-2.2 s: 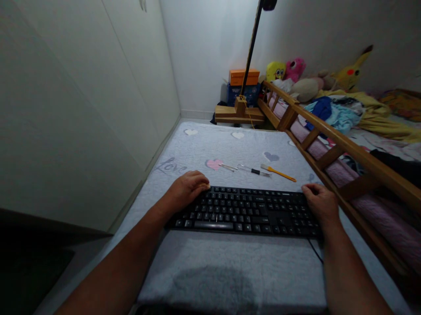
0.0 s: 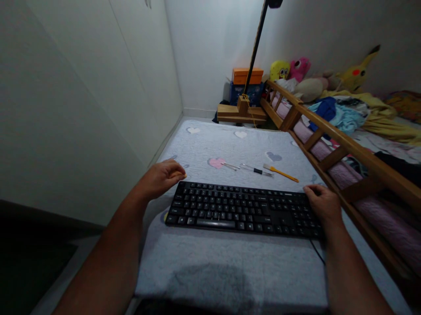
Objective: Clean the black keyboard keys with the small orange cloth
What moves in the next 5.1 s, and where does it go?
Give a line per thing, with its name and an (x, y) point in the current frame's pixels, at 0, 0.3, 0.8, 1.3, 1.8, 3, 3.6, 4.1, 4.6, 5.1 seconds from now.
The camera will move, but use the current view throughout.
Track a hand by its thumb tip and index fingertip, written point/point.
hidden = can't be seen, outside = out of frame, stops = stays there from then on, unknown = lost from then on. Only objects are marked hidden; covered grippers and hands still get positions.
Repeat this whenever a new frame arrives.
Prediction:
small orange cloth: (182, 177) (194, 184) (180, 182) (213, 193) hidden (193, 185) (189, 189) (186, 192) (202, 195) (220, 200)
left hand: (185, 176)/(184, 178) (194, 184)/(195, 187) (182, 182)/(182, 185) (212, 192)/(213, 196) (204, 194)/(207, 198) (193, 186)/(194, 189) (199, 194)/(201, 199) (183, 191)/(186, 196) (175, 187)/(177, 192) (220, 200)/(222, 202)

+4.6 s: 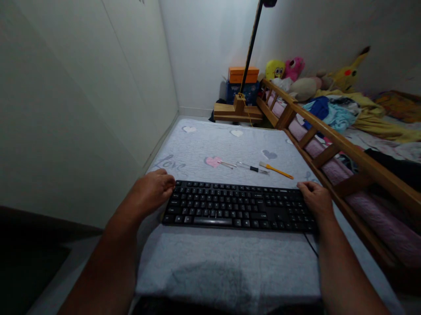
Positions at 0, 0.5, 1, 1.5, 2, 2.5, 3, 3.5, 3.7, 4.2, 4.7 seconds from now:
small orange cloth: (199, 194) (217, 197) (211, 200) (217, 197) (216, 198) (219, 198) (216, 200) (217, 198) (211, 200) hidden hidden
left hand: (171, 186)/(173, 191) (217, 198)/(219, 200) (208, 199)/(209, 204) (216, 196)/(219, 197) (216, 199)/(216, 202) (218, 199)/(220, 201) (216, 199)/(217, 203) (214, 201)/(217, 204) (207, 199)/(210, 205) (188, 196)/(193, 201) (170, 196)/(173, 201)

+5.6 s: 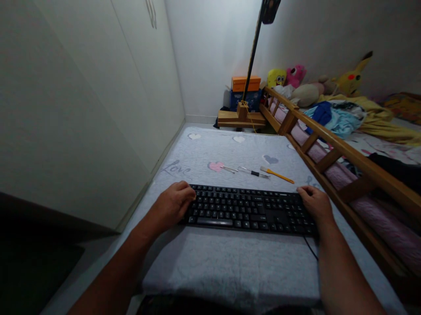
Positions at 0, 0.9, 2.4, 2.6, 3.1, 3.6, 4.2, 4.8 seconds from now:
small orange cloth: (193, 200) hidden (179, 205) (189, 207) (216, 213) (197, 212) (176, 211) (211, 213)
left hand: (188, 198)/(194, 201) (192, 204)/(196, 210) (175, 207)/(180, 210) (168, 206)/(172, 208) (213, 213)/(216, 221) (203, 211)/(205, 219) (172, 211)/(177, 213) (207, 212)/(212, 216)

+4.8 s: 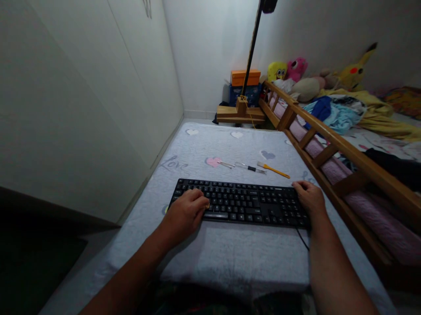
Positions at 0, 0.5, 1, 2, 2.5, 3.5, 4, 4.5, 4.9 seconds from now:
small orange cloth: (207, 207) hidden hidden (166, 208) (221, 213) (187, 211) (174, 208) (199, 211) (238, 213)
left hand: (203, 206)/(208, 209) (219, 209)/(220, 215) (197, 206)/(199, 211) (165, 205)/(169, 206) (219, 214)/(222, 217) (184, 213)/(188, 214) (171, 211)/(175, 210) (194, 212)/(200, 211) (245, 212)/(248, 216)

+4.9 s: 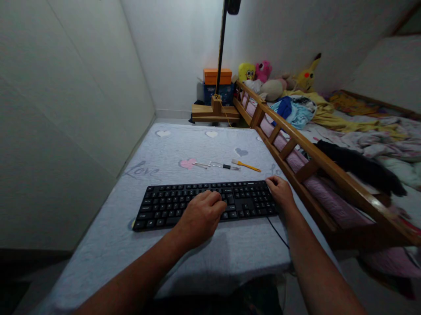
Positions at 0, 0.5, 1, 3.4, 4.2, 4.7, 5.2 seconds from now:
small orange cloth: (212, 214) (257, 208) (298, 203) (321, 212) (318, 214) (298, 213) (229, 197)
pink smartphone with round camera: hidden hidden (381, 186) (357, 183) (356, 180) (354, 178) (300, 189)
left hand: (219, 211)/(222, 214) (208, 212)/(211, 219) (292, 205)/(295, 207) (319, 211)/(323, 212) (318, 214)/(321, 215) (296, 213)/(301, 215) (228, 197)/(232, 198)
right hand: (266, 179)/(265, 183) (283, 192)/(279, 193) (295, 201)/(291, 203) (358, 192)/(358, 186) unknown

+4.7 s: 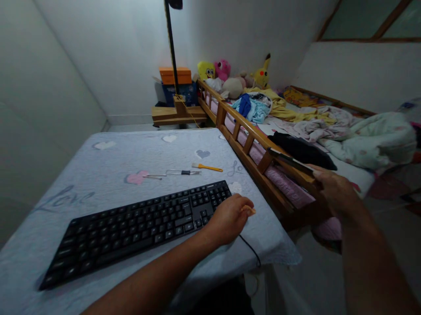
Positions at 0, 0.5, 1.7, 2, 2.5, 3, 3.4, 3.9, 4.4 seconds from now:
small orange cloth: (250, 210) (176, 210) (139, 218) (140, 218) (139, 218) (129, 220) (119, 223) (122, 225) (156, 225)
pink smartphone with round camera: (294, 164) (256, 183) (248, 183) (249, 183) (248, 183) (243, 183) (239, 183) (240, 183) (226, 183)
left hand: (248, 210)/(254, 210) (174, 211)/(182, 211) (135, 223)/(143, 217) (136, 223)/(144, 218) (134, 224)/(143, 219) (125, 226)/(133, 219) (115, 231)/(123, 223) (117, 232)/(124, 223) (150, 229)/(159, 223)
right hand: (313, 172)/(300, 168) (267, 186)/(260, 190) (258, 192)/(255, 182) (257, 195)/(258, 186) (259, 191)/(258, 189) (254, 192)/(253, 189) (247, 196)/(248, 191) (244, 197)/(247, 192) (229, 190)/(227, 183)

